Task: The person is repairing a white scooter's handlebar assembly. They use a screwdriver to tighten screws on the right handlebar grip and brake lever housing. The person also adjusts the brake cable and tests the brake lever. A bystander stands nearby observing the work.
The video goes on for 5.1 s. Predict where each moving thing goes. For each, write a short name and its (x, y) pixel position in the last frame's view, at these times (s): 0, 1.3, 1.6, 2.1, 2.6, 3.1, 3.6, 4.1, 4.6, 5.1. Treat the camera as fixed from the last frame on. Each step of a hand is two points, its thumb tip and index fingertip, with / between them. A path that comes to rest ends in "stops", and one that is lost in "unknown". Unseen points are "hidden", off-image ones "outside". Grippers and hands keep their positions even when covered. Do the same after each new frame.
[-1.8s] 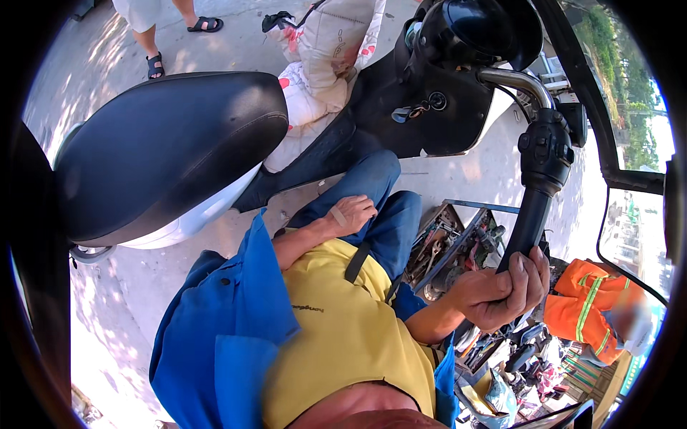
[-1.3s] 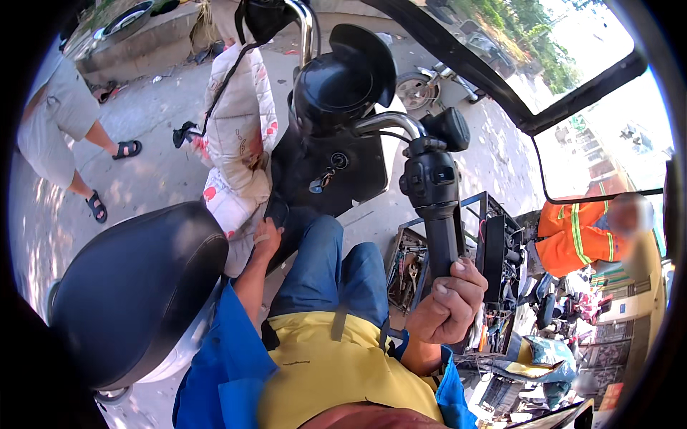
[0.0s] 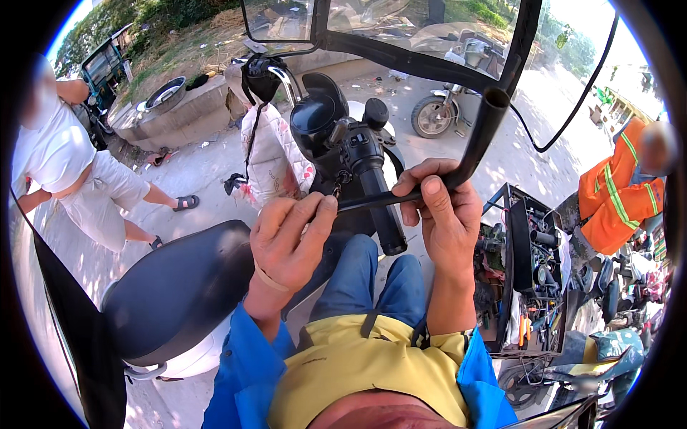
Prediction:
black L-shaped metal support rod: (445, 182) (508, 210) (474, 196) (470, 143) (465, 137) (469, 136) (468, 133) (477, 128) (476, 129) (465, 143)
left hand: (326, 218)/(328, 200) (333, 154)/(341, 149) (447, 259)/(452, 184) (461, 214)/(456, 143) (440, 209)/(438, 182) (440, 213)/(437, 186) (443, 216)/(438, 189) (441, 215)/(436, 190) (443, 209)/(433, 199) (428, 165)/(429, 142)
right hand: (432, 179)/(419, 160) (521, 210)/(513, 199) (461, 166)/(478, 159) (469, 132)/(466, 134) (461, 126)/(456, 129) (465, 127)/(462, 131) (467, 124)/(458, 123) (477, 117)/(472, 116) (484, 108)/(474, 108) (481, 118)/(467, 123)

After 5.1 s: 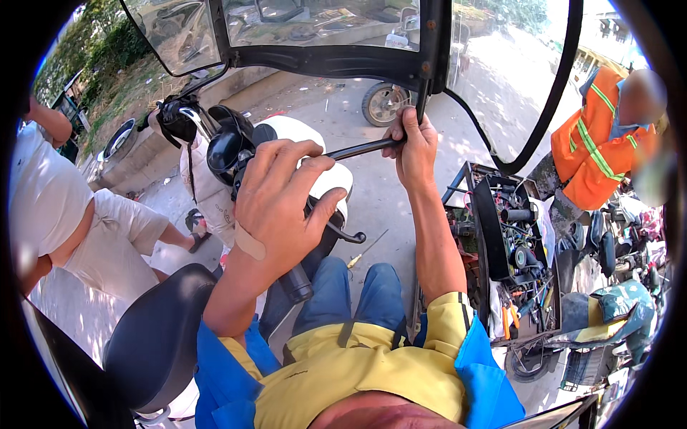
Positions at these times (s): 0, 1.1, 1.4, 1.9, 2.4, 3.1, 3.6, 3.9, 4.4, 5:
black L-shaped metal support rod: (399, 139) (408, 140) (406, 134) (418, 128) (421, 121) (425, 127) (403, 117) (369, 127) (366, 146) (361, 143)
black-framed clear canopy windshield: (322, 26) outside (324, 13) (333, 5) outside (330, 8) (323, 21) (317, 29) (321, 37) (321, 39)
left hand: (335, 188)/(330, 162) (399, 125)/(380, 102) (440, 79)/(409, 61) (444, 34)/(416, 36) (439, 28)/(414, 36) (441, 46)/(420, 49) (333, 165)/(318, 128) (278, 201)/(268, 153) (288, 176)/(283, 160) (240, 164)/(265, 165)
right hand: (413, 106)/(399, 115) (441, 111)/(421, 105) (428, 115)/(409, 110) (437, 102)/(423, 110) (438, 91)/(424, 104) (421, 91)/(421, 88) (414, 75)/(411, 86) (397, 85)/(398, 99) (382, 106)/(379, 120) (389, 101)/(385, 120)

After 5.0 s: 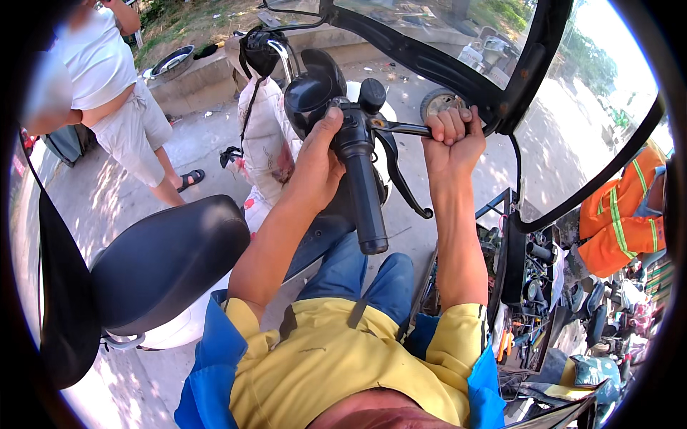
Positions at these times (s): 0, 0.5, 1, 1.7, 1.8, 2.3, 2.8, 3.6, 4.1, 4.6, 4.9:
black L-shaped metal support rod: (442, 132) (442, 131) (460, 127) (457, 150) (457, 150) (444, 130) (432, 125) stops
black-framed clear canopy windshield: (440, 30) (439, 30) (464, 39) (491, 48) (493, 47) (452, 41) (433, 30) stops
small metal bolt: hidden hidden hidden hidden hidden (269, 159) (369, 112) (369, 111) (368, 111) (371, 116) (372, 116)
left hand: (333, 108)/(352, 120) (342, 107)/(353, 116) (292, 191)/(295, 189) (307, 239)/(310, 230) (306, 237)/(308, 230) (270, 162)/(271, 153) (363, 103)/(369, 96) (371, 112)/(374, 106) (366, 114)/(373, 107) (373, 120)/(380, 103) (374, 120)/(374, 102)
right hand: (476, 105)/(470, 120) (476, 107)/(468, 122) (487, 105)/(487, 125) (493, 117)/(485, 135) (494, 117)/(484, 134) (486, 108)/(476, 122) (471, 101)/(459, 115) stops

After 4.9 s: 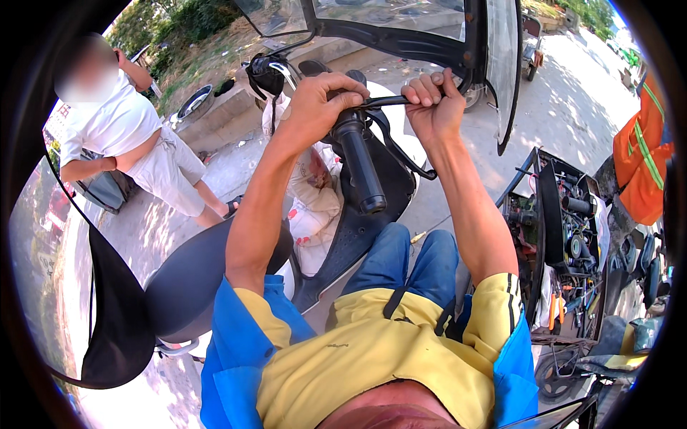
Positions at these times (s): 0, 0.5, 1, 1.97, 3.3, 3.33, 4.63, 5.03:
black L-shaped metal support rod: (421, 99) (420, 98) (419, 98) (416, 97) (423, 100) (425, 100) (435, 93) (435, 93)
black-framed clear canopy windshield: (392, 15) (390, 20) (398, 23) (415, 33) (391, 12) (391, 12) (392, 24) (392, 24)
left hand: (365, 104)/(363, 89) (365, 99)/(366, 92) (356, 97)/(358, 89) (355, 102)/(350, 95) (360, 104)/(362, 96) (361, 103)/(364, 96) (328, 82)/(324, 80) (327, 82)/(330, 75)

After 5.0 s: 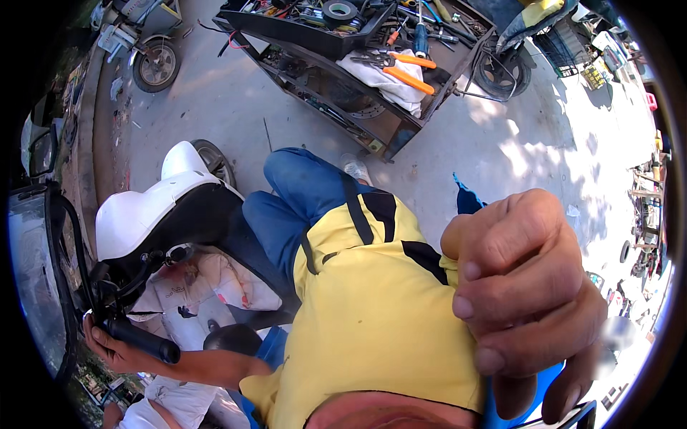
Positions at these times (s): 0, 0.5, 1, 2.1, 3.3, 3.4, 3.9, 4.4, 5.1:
black L-shaped metal support rod: (77, 231) (77, 231) (77, 231) (77, 231) (77, 231) (77, 231) (82, 228) (88, 221) (89, 232)
adjustable wrench: hidden hidden hidden hidden (166, 368) (149, 364) (99, 324) (97, 318) (95, 310)
left hand: (86, 322)/(82, 308) (92, 327)/(88, 317) (93, 313)/(90, 303) (97, 324)/(92, 315) (180, 364)/(134, 361) (158, 373)/(125, 372) (103, 339)/(97, 333) (100, 334)/(92, 324) (94, 323)/(90, 320)
right hand: (511, 414)/outside (462, 164)/(464, 143) (387, 91)/(395, 91) (404, 56)/(400, 44) (172, 363)/(146, 366) (152, 354)/(117, 345) (71, 230)/(87, 217) (80, 199)/(82, 194) (71, 205)/(71, 213)

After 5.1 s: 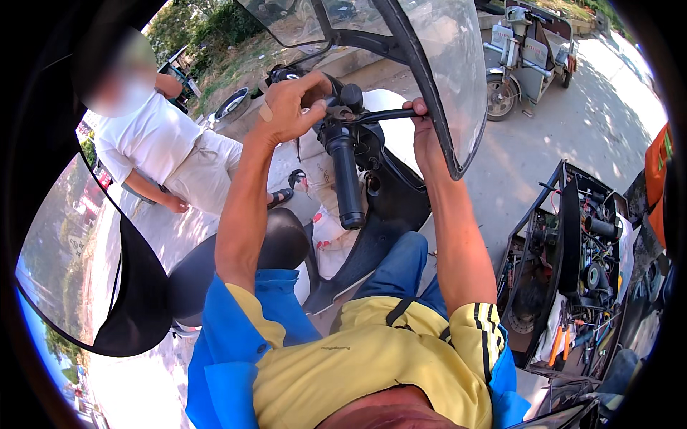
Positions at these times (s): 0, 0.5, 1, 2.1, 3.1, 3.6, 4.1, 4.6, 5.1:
black L-shaped metal support rod: (416, 112) (421, 110) (426, 111) (432, 111) (424, 111) stops
black-framed clear canopy windshield: (360, 17) (378, 20) (382, 11) (387, 21) (383, 22) (388, 21) (385, 22) (384, 20) (382, 16)
adjustable wrench: (335, 109) (340, 107) (342, 92) hidden (314, 126) (316, 121) (327, 101) (358, 87) (366, 96)
left hand: (321, 106)/(321, 100) (330, 103)/(335, 101) (345, 70)/(352, 69) (400, 147)/(396, 146) (286, 136)/(273, 133) (279, 121)/(276, 120) (305, 80)/(302, 74) (367, 43)/(366, 54) (418, 56)/(401, 60)
right hand: (438, 91)/(428, 90) (439, 83)/(438, 94) (441, 87)/(440, 94) (446, 85)/(438, 92) (445, 86)/(437, 91) (449, 89)/(440, 93) (450, 83)/(440, 91) (450, 76)/(441, 88) (451, 78)/(443, 90)

